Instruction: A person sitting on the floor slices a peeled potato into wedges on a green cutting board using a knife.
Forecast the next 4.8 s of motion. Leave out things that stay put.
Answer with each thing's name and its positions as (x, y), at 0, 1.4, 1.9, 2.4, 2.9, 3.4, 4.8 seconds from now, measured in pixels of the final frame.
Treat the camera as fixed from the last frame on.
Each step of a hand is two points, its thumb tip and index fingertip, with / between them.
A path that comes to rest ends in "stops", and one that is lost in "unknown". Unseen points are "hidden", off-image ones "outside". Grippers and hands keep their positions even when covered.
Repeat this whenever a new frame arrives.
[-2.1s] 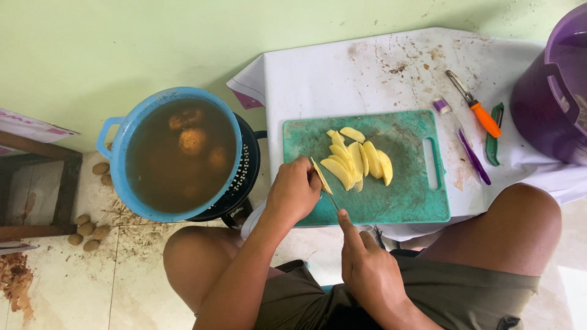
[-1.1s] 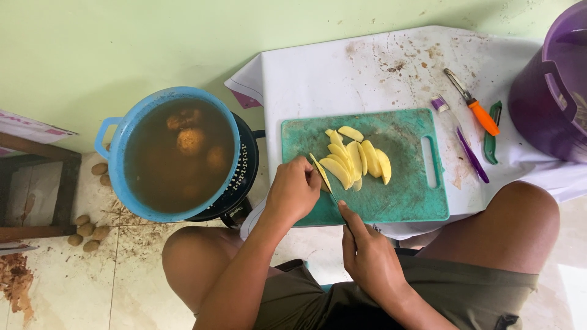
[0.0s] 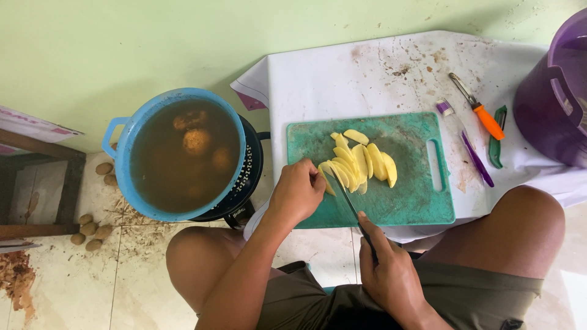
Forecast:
black-handled kitchen knife: (355, 215) (340, 209) (339, 205) (351, 223) (354, 219) (346, 215) (343, 219)
right hand: (366, 248)/(363, 217) (353, 242)/(349, 210) (350, 233)/(345, 205) (364, 255)/(358, 224) (367, 255)/(362, 222) (359, 250)/(354, 217) (353, 249)/(348, 218)

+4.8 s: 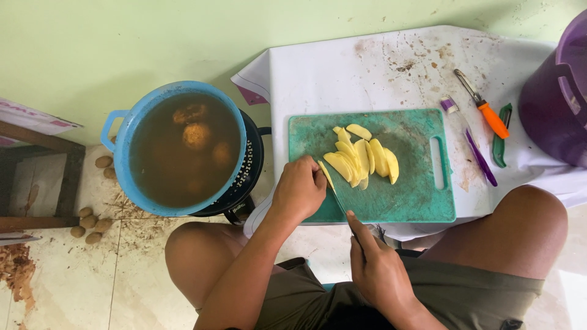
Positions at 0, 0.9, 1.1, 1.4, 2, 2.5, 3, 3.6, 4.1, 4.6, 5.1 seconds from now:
black-handled kitchen knife: (346, 215) (380, 206) (380, 202) (379, 195) (440, 180) (433, 180) (430, 181) (429, 181) (437, 182) (355, 207) (370, 198)
thin peeled potato piece: (326, 176) (351, 170) (350, 165) (340, 156) (336, 144) hidden hidden hidden hidden hidden hidden
peeled potato wedge: (379, 158) (379, 158) (379, 158) (379, 158) (379, 158) (379, 158) (379, 158) (387, 166) (378, 157) (307, 161) (319, 185)
left hand: (316, 176)/(316, 182) (326, 171)/(325, 170) (332, 175)/(331, 163) (344, 169)/(336, 173) (333, 154)/(320, 142) (370, 174)/(367, 151) (377, 172)/(388, 139) (382, 172)/(383, 157) (378, 165)/(376, 155) (303, 168)/(308, 157) (311, 190)/(318, 184)
right hand: (355, 245)/(351, 214) (391, 237)/(387, 209) (392, 231)/(387, 204) (394, 224)/(387, 200) (436, 210)/(456, 180) (429, 208)/(444, 183) (426, 207)/(441, 184) (426, 208)/(440, 184) (439, 207)/(443, 188) (367, 226)/(366, 207) (383, 217)/(383, 198)

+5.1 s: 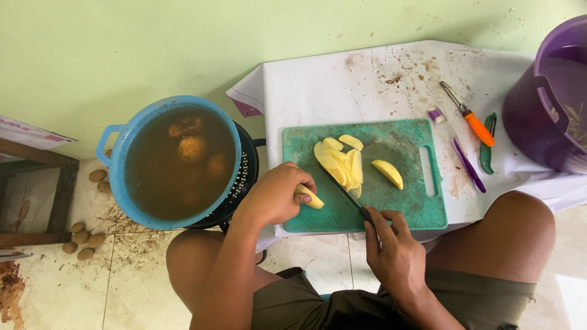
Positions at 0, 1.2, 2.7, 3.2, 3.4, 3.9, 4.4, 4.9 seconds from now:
black-handled kitchen knife: (359, 207) (348, 216) (337, 216) (337, 214) stops
peeled potato wedge: (309, 196) (324, 196) (323, 195) stops
left hand: (302, 201)/(309, 195) (314, 194)/(318, 191) (309, 192)/(313, 193) (308, 191)/(313, 193) (308, 191)/(313, 192) stops
right hand: (372, 225)/(371, 207) (357, 247)/(355, 215) (343, 250)/(344, 213) (342, 247)/(344, 212) (339, 245)/(343, 210) (337, 241)/(340, 208) stops

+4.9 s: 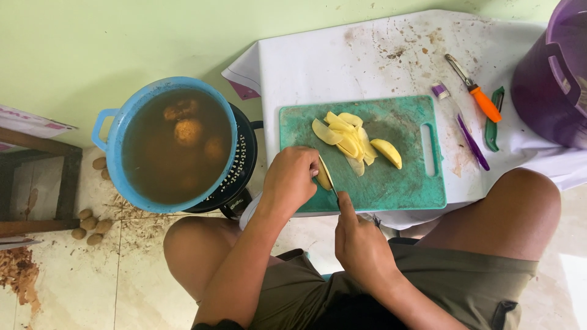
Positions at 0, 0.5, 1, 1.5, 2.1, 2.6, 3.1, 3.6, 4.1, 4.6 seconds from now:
black-handled kitchen knife: (337, 196) (346, 210) (344, 205) (338, 203) (337, 201) (334, 198) (335, 198) (337, 198) (352, 210) (359, 205)
right hand: (343, 225)/(346, 193) (353, 243)/(356, 211) (349, 236)/(351, 200) (341, 238)/(347, 200) (343, 234)/(346, 199) (339, 229)/(344, 197) (338, 229)/(344, 197) (341, 227)/(346, 195) (358, 241)/(360, 209) (364, 234)/(367, 202)

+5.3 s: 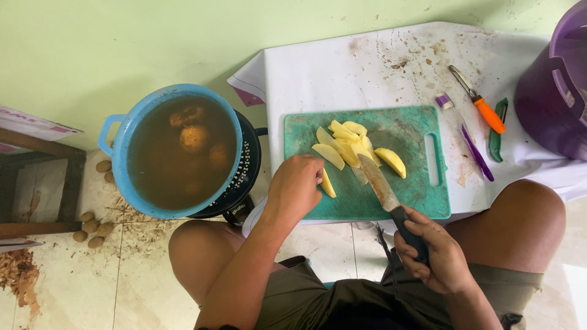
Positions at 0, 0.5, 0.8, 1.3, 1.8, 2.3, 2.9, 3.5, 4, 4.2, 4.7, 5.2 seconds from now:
black-handled kitchen knife: (393, 207) (382, 196) (381, 202) (372, 205) (337, 201) (337, 201) (335, 197) (334, 197) (349, 219) (353, 203) (339, 203) (338, 203)
right hand: (412, 224)/(389, 205) (392, 227)/(385, 195) (390, 232)/(383, 200) (378, 230)/(377, 194) (348, 241)/(342, 199) (347, 243)/(343, 199) (344, 238)/(341, 194) (344, 238)/(341, 196) (359, 259)/(357, 216) (363, 247)/(360, 203) (350, 248)/(346, 203) (349, 249)/(346, 202)

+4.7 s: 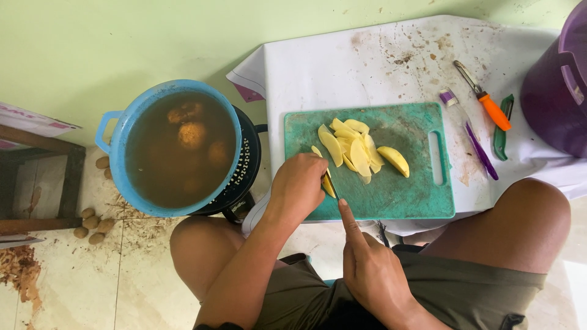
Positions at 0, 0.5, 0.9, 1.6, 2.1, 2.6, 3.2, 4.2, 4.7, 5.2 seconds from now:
black-handled kitchen knife: (339, 202) (339, 202) (339, 202) (339, 200) (337, 198) (334, 195) (344, 204) (401, 188) (395, 191) (386, 195)
left hand: (310, 180)/(314, 184) (310, 180)/(314, 183) (309, 181)/(313, 184) (310, 182)/(314, 185) (309, 182)/(313, 185) (308, 183)/(314, 186) (309, 182)/(315, 183) (346, 187)/(364, 156) (360, 200)/(375, 162) (324, 173)/(334, 167)
right hand: (350, 248)/(347, 202) (349, 249)/(347, 201) (349, 248)/(346, 201) (348, 246)/(345, 199) (346, 242)/(343, 198) (344, 235)/(343, 192) (356, 245)/(351, 204) (408, 215)/(398, 188) (405, 217)/(393, 192) (388, 223)/(390, 192)

